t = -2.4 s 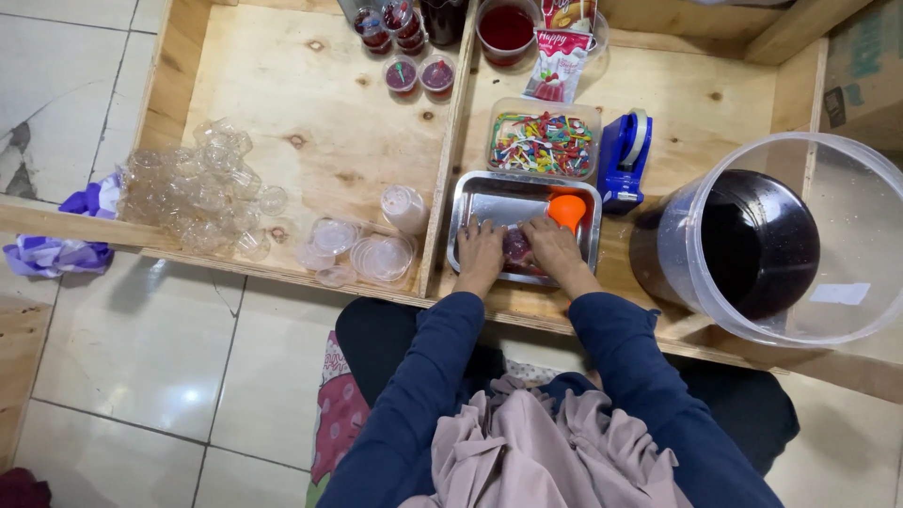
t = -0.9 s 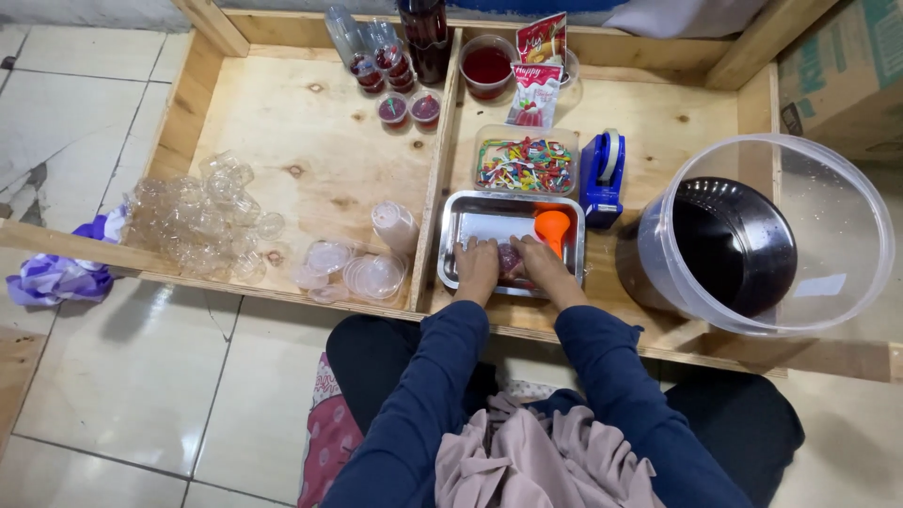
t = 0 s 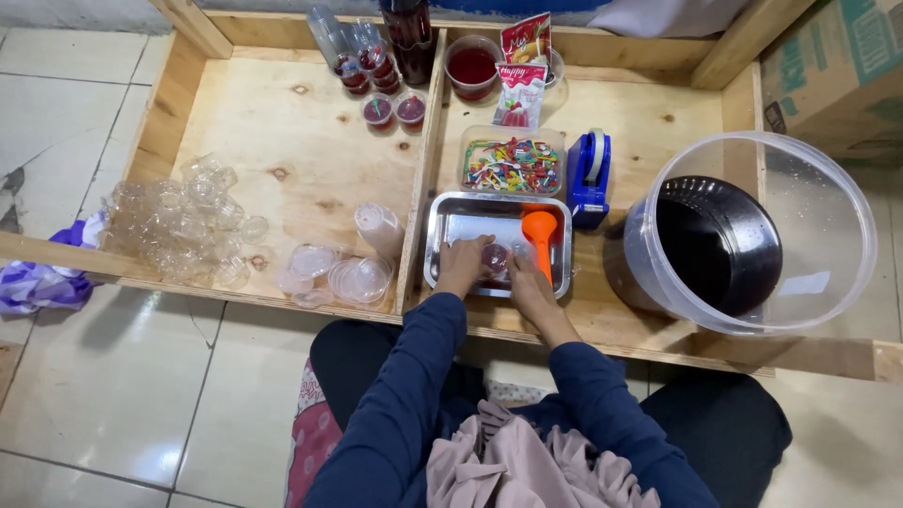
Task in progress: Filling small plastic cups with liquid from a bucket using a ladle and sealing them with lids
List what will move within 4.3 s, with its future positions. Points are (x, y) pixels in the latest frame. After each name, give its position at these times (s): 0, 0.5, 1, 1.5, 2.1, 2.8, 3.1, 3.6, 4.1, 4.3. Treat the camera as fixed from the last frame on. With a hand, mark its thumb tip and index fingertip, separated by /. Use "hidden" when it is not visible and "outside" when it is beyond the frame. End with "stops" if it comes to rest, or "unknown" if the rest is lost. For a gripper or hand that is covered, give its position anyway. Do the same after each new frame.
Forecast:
left hand: (492, 274)/(490, 239) (493, 273)/(487, 240) (494, 272)/(487, 240) (493, 271)/(487, 238) (493, 272)/(484, 237) (483, 272)/(480, 246) (483, 273)/(480, 248) (480, 267)/(480, 245) (484, 265)/(480, 239) (487, 239)/(481, 218)
right hand: (519, 280)/(508, 252) (521, 282)/(509, 250) (519, 296)/(507, 269) (519, 301)/(503, 265) (519, 297)/(500, 269) (500, 271)/(502, 237) (500, 271)/(503, 239) (493, 272)/(486, 238) (494, 271)/(495, 233) (504, 243)/(511, 221)

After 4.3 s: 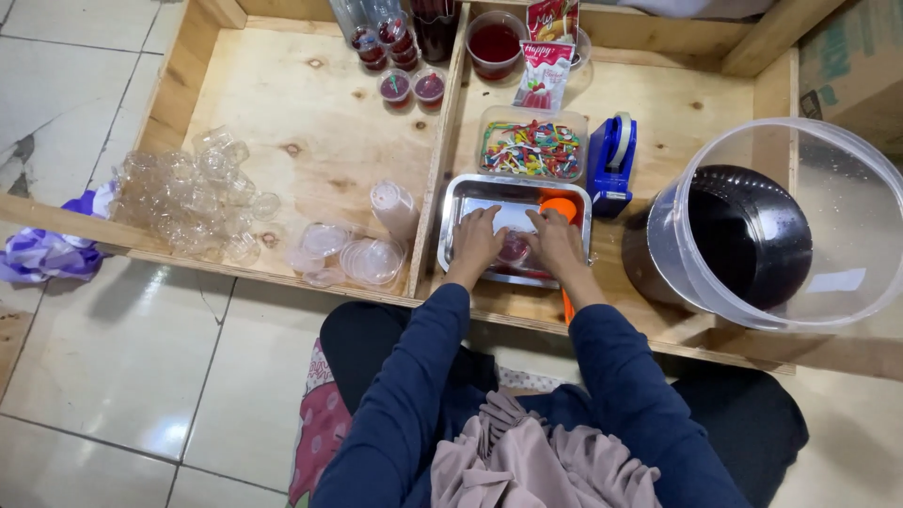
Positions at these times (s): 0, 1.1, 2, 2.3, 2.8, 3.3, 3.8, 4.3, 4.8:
lidded cup of red liquid: (514, 248) (514, 248) (514, 248) (514, 248) (502, 262) stops
tiny yellow plastic spoon: hidden hidden (501, 234) (494, 246) stops
left hand: (503, 229)/(498, 207) (513, 202)/(510, 181) (503, 240)/(501, 238) (493, 258)/(494, 260) stops
right hand: (520, 234)/(529, 211) (531, 187)/(525, 184) (506, 230)/(501, 226) (513, 243)/(507, 238) (508, 251)/(504, 244) (511, 254)/(498, 249) (509, 254)/(494, 249) (503, 246)/(499, 248) (507, 248)/(502, 246)

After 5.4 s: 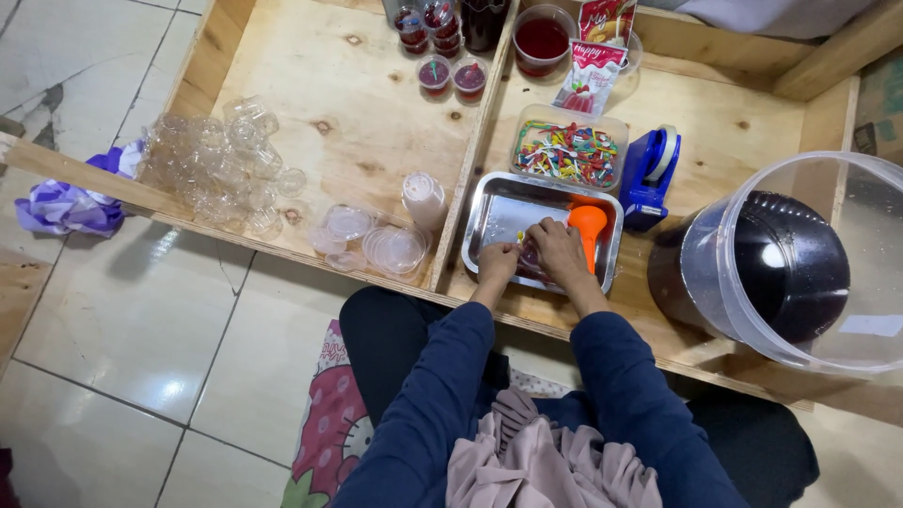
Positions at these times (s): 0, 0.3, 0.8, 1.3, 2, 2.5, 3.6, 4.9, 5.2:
tiny yellow plastic spoon: (521, 237) (520, 236) (519, 236) (520, 236) (543, 241) (540, 238) hidden (541, 244) (540, 246)
left hand: (517, 249)/(519, 250) (517, 248)/(519, 250) (517, 248)/(519, 250) (519, 247)/(520, 249) (536, 250)/(532, 251) (535, 248)/(529, 248) (522, 244)/(518, 241) (530, 244)/(526, 246) (532, 244)/(528, 245)
right hand: (534, 239)/(531, 235) (533, 239)/(531, 234) (531, 239)/(534, 241) (551, 232)/(546, 235) (566, 240)/(565, 240) (563, 245)/(562, 245) (536, 241)/(545, 223) (545, 249)/(555, 242) (549, 248)/(557, 240)

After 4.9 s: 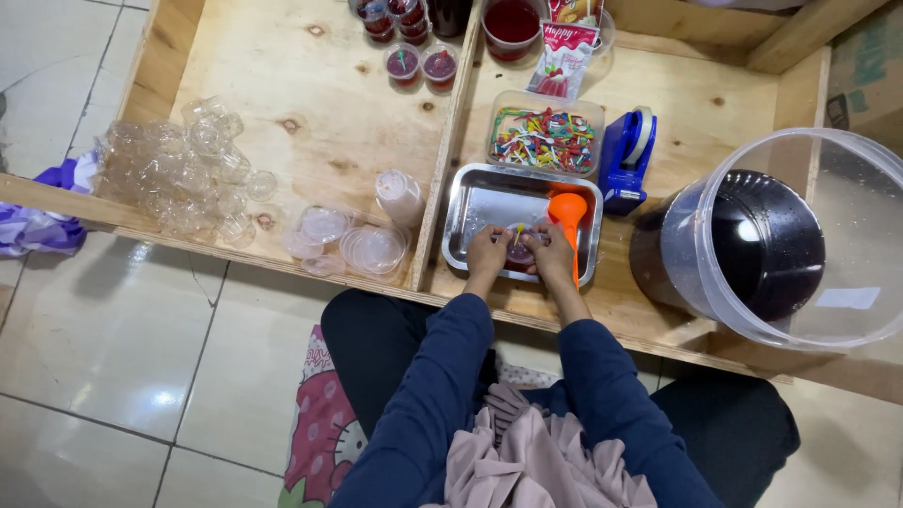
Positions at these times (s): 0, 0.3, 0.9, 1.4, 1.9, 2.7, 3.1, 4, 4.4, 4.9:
lidded cup of red liquid: (521, 246) (522, 245) (482, 160) (389, 111) (377, 113) (364, 81) (369, 75) (366, 54) stops
tiny yellow plastic spoon: (519, 233) (521, 232) (480, 147) (383, 103) (372, 112) (356, 77) (363, 69) (360, 47) stops
empty clear plastic cup: hidden hidden hidden hidden hidden hidden hidden hidden (372, 182) (433, 180)
left hand: (509, 233)/(505, 234) (511, 232)/(507, 234) (463, 160)/(457, 157) (363, 112)/(361, 112) (363, 115)/(359, 116) (348, 91)/(341, 81) (356, 86)/(342, 73) (339, 139)/(341, 132) (338, 186)/(346, 183) (387, 190)/(400, 182)
right hand: (525, 237)/(534, 229) (528, 236)/(536, 227) (498, 160)/(500, 140) (407, 136)/(377, 114) (411, 125)/(378, 114) (389, 108)/(362, 86) (394, 112)/(365, 81) (381, 130)/(377, 120) (370, 205)/(364, 151) (421, 206)/(446, 131)

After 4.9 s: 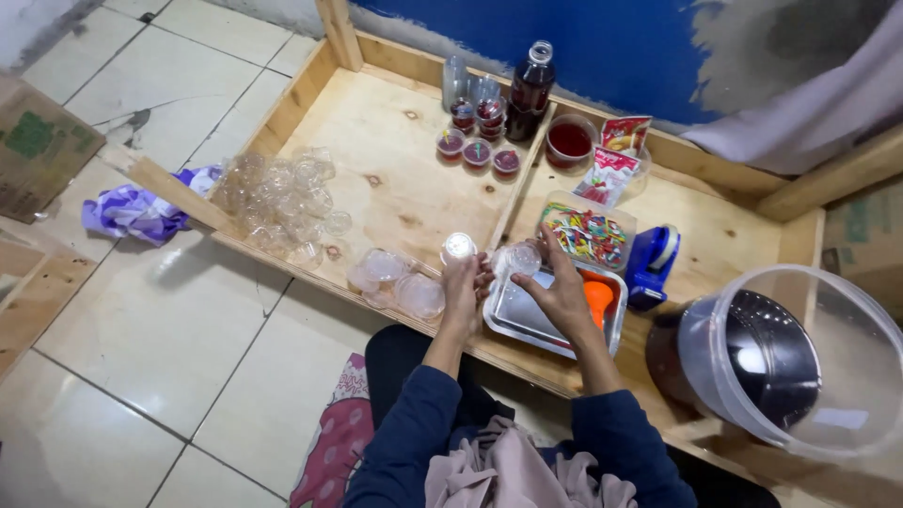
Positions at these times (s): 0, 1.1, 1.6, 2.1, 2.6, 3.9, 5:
orange plastic ladle: (597, 305) (597, 305) (609, 304) (666, 335) (834, 373) hidden (739, 346)
empty clear plastic cup: (523, 258) (757, 340) (767, 322) (635, 276) (636, 316) (699, 275) (713, 278)
left hand: (471, 258)/(481, 253) (742, 335)/(736, 338) (756, 340)/(738, 325) (646, 296)/(619, 280) (645, 340)/(620, 291) (702, 301)/(697, 249) (727, 306)/(705, 253)
right hand: (510, 277)/(543, 223) (608, 364)/(621, 349) (591, 360)/(610, 337) (680, 389)/(679, 368) (863, 435)/(864, 418) (760, 366)/(761, 366) (752, 342)/(748, 341)

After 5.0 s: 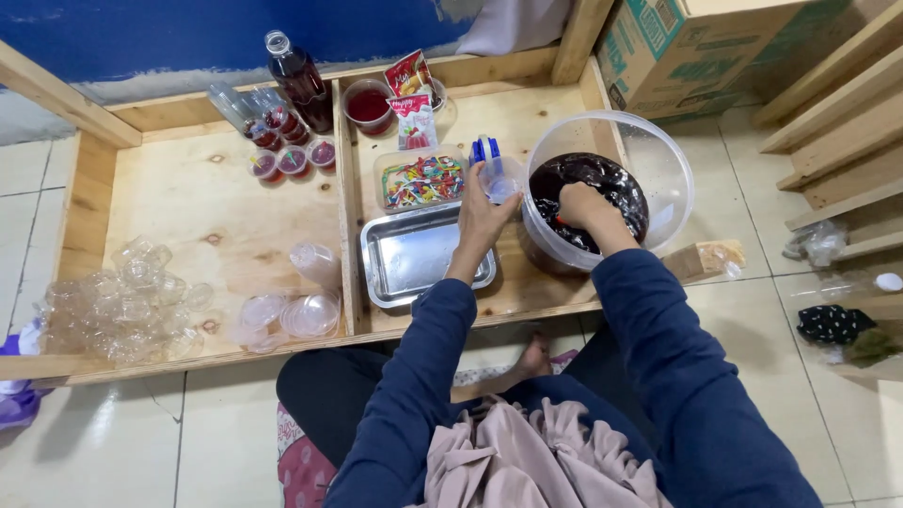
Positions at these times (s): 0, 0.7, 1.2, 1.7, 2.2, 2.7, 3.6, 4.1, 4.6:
orange plastic ladle: (560, 219) (563, 216) (563, 222) (562, 228) (590, 207) (566, 224) (562, 221) (587, 201) (573, 211)
empty clear plastic cup: (499, 179) (550, 194) stops
left hand: (521, 196)/(483, 161) (560, 216)/(536, 172) (557, 211)/(533, 169) stops
right hand: (567, 210)/(567, 210) (577, 214)/(577, 214) (600, 187)/(596, 191) (575, 222)/(571, 223) (604, 203)/(601, 204) (575, 218)/(575, 216) (570, 214)/(571, 215) (596, 204)/(599, 203) (576, 211)/(575, 204)

